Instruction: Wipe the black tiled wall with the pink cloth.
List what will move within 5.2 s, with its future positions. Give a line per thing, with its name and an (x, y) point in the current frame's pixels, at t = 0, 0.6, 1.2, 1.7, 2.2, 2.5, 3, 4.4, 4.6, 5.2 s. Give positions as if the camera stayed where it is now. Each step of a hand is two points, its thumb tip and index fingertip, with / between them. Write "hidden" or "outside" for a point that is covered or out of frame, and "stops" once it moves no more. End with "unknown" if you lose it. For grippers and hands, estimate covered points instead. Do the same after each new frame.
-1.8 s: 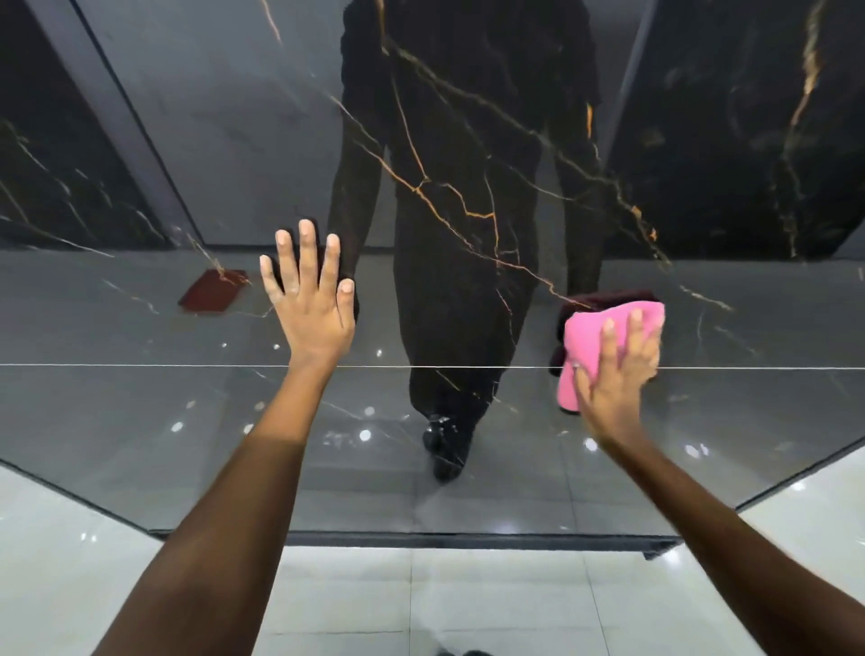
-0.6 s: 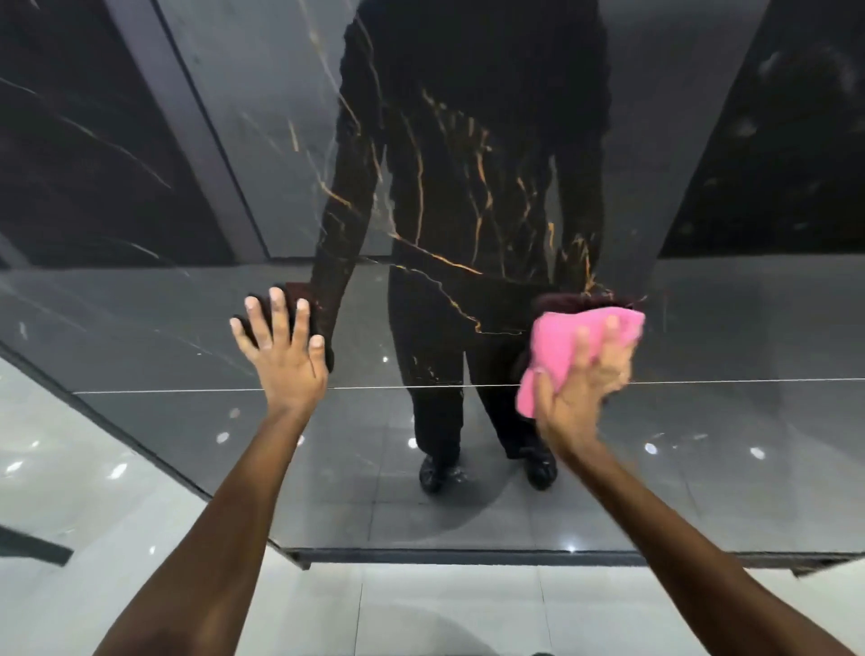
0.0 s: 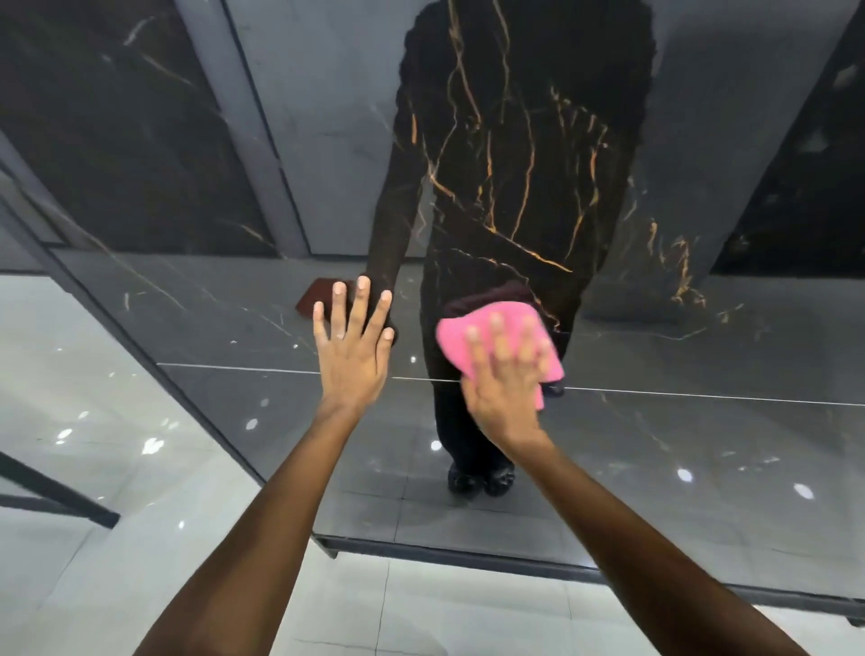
pink cloth: (500, 348) (322, 336) (248, 351) (296, 389) (298, 401) (287, 419) (332, 467) (262, 414) (304, 461) (320, 489)
left hand: (379, 321)/(374, 279) (160, 306)/(142, 272) (158, 313)/(130, 279) (159, 312)/(148, 276) (174, 349)/(148, 320) (195, 397)/(174, 371) (218, 412)/(195, 391) (203, 417)/(191, 395) (212, 405)/(194, 383) (246, 436)/(221, 418)
right hand: (457, 362)/(460, 315) (295, 357)/(271, 313) (245, 365)/(207, 338) (308, 398)/(248, 380) (301, 408)/(260, 388) (295, 440)/(256, 424) (339, 470)/(310, 455) (260, 426)/(226, 402) (321, 475)/(286, 468) (337, 496)/(305, 492)

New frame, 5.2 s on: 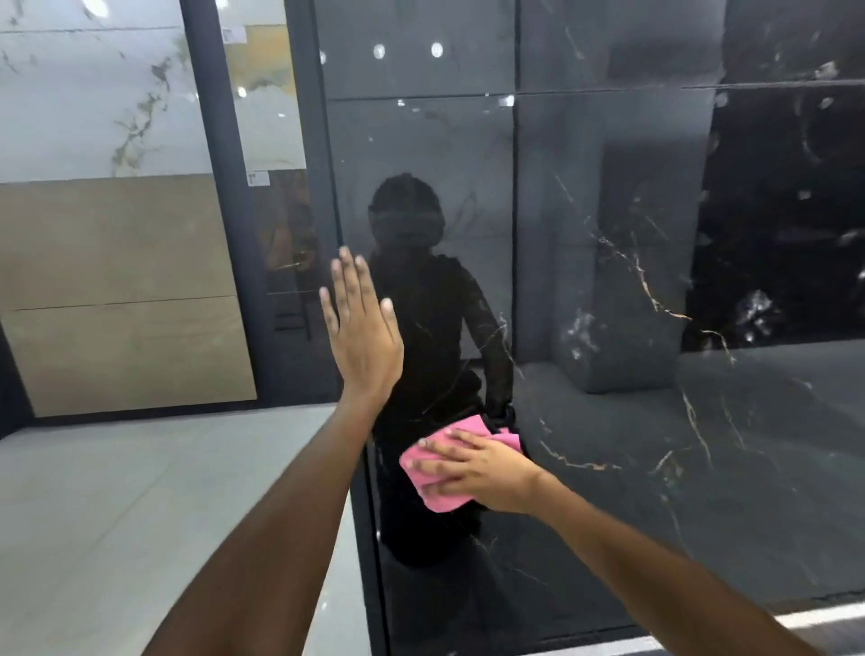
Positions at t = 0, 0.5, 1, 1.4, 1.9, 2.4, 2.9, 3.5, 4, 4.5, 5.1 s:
pink cloth: (456, 461) (597, 180) (597, 111) (532, 295) (536, 398) (516, 488) (501, 560) (439, 600) (555, 458) (667, 302) (640, 247)
left hand: (387, 301)/(358, 261) (429, 314)/(398, 276) (429, 315)/(400, 276) (414, 353)/(403, 310) (406, 379)/(396, 335) (403, 467)/(390, 427) (400, 485)/(389, 446) (402, 514)/(388, 483) (427, 471)/(413, 438) (457, 333)/(434, 294) (458, 336)/(435, 296)
right hand: (484, 473)/(433, 470) (571, 220)/(560, 155) (566, 160)/(559, 95) (539, 318)/(506, 273) (529, 423)/(495, 396) (519, 495)/(482, 470) (504, 568)/(459, 563) (451, 621)/(400, 606) (535, 471)/(521, 434) (641, 315)/(663, 261) (617, 269)/(616, 209)

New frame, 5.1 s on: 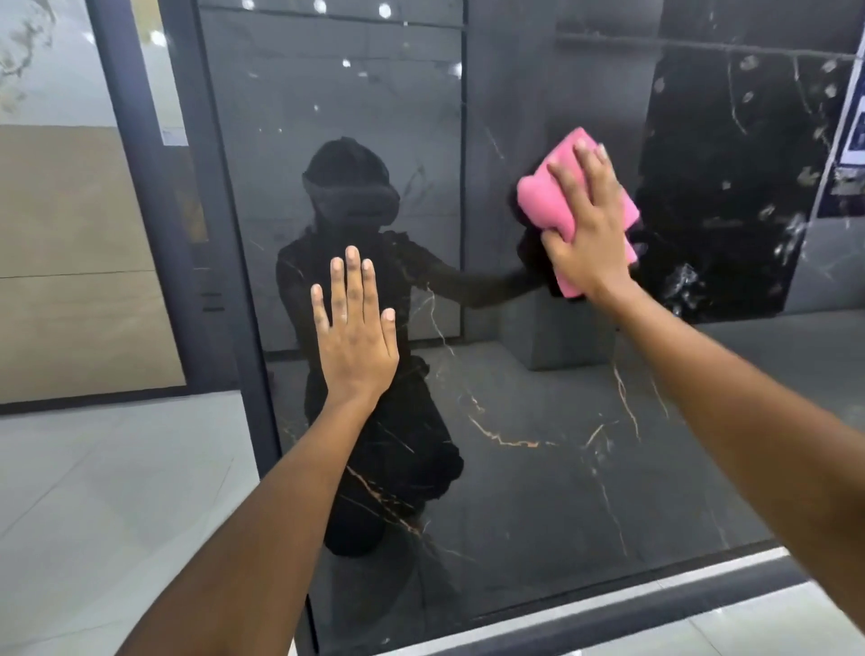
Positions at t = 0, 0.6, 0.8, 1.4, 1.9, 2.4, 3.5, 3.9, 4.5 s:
pink cloth: (577, 210) (529, 326) (485, 445) (480, 530) (471, 544) (473, 558) (507, 592) (528, 496) (550, 453)
left hand: (383, 306)/(354, 259) (385, 386)/(364, 342) (398, 420)/(373, 381) (397, 422)/(374, 387) (398, 434)/(384, 394) (408, 489)/(398, 457) (406, 492)/(396, 456) (414, 479)/(409, 445) (431, 375)/(412, 335)
right hand: (554, 234)/(553, 167) (512, 351)/(506, 295) (479, 484)/(445, 437) (505, 549)/(439, 533) (498, 559)/(443, 539) (468, 594)/(450, 548) (518, 571)/(549, 583) (504, 498)/(546, 459) (519, 473)/(547, 428)

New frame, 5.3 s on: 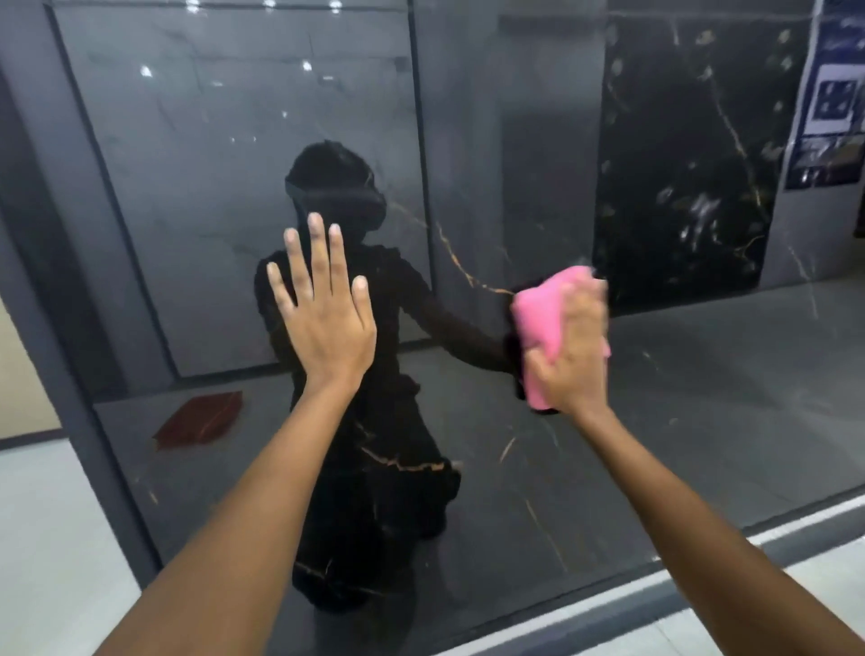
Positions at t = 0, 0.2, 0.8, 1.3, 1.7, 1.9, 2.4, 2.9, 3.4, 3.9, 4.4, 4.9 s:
pink cloth: (558, 331) (557, 328) (473, 285) (487, 237) (566, 105) (460, 119) (473, 358) (513, 432) (598, 439) (656, 488) (676, 504) (652, 545)
left hand: (350, 275)/(317, 226) (350, 278)/(317, 230) (350, 280)/(320, 231) (347, 189)/(312, 131) (349, 197)/(313, 140) (349, 195)/(315, 139) (401, 309)/(372, 261) (437, 411)/(412, 374) (437, 410)/(408, 376) (496, 505)/(488, 466) (495, 504)/(485, 473) (494, 505)/(485, 475)
right hand: (550, 341)/(589, 295) (507, 339)/(546, 285) (454, 326)/(458, 256) (461, 273)/(463, 185) (535, 102)/(603, 63) (436, 155)/(434, 50) (478, 381)/(455, 319) (496, 466)/(494, 404) (559, 455)/(605, 416) (640, 477)/(687, 487) (659, 506)/(691, 512) (640, 539)/(657, 537)

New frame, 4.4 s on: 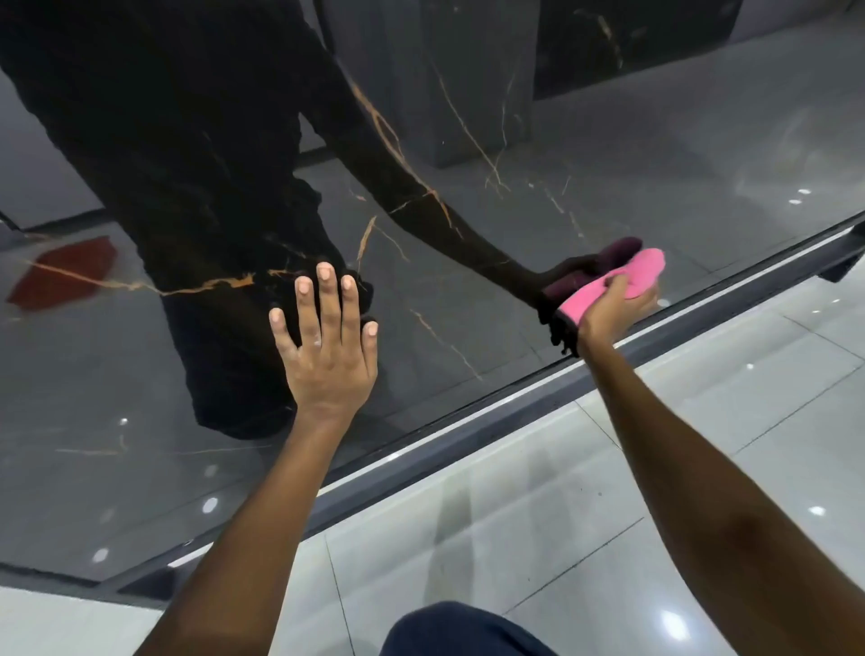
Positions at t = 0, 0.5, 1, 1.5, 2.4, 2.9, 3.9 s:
pink cloth: (612, 287) (578, 335) (571, 275) outside outside outside outside
left hand: (369, 321)/(337, 280) (367, 322)/(336, 282) (368, 316)/(340, 269) outside outside outside unknown
right hand: (592, 292)/(628, 294) (565, 331)/(585, 325) (563, 253)/(619, 246) (427, 83)/outside outside outside outside

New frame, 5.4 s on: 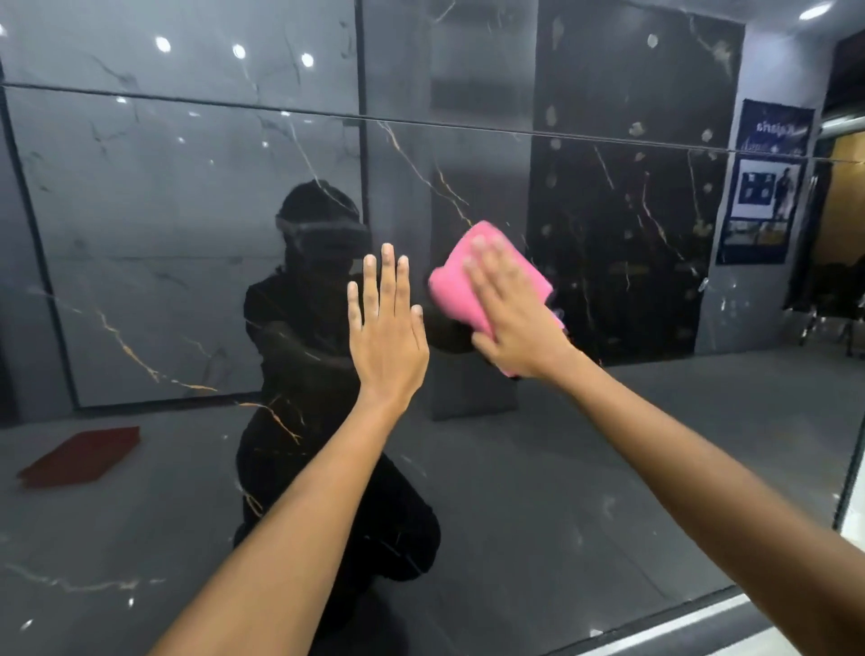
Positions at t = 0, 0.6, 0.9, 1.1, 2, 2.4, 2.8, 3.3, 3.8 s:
pink cloth: (491, 287) (483, 380) (519, 403) (467, 450) (505, 470) (579, 482) (489, 550) (457, 593) (424, 648)
left hand: (408, 305)/(391, 257) (403, 346)/(387, 298) (381, 451)/(365, 407) (381, 453)/(364, 413) (385, 456)/(369, 418) (384, 452)/(369, 415) (365, 547)/(352, 506) (365, 547)/(349, 514) (371, 552)/(359, 511)
right hand: (492, 327)/(488, 261) (481, 408)/(496, 341) (488, 419)/(536, 373) (457, 488)/(465, 421) (464, 494)/(513, 447) (551, 477)/(604, 461) (483, 577)/(515, 520) (446, 624)/(466, 562) (424, 639)/(480, 618)

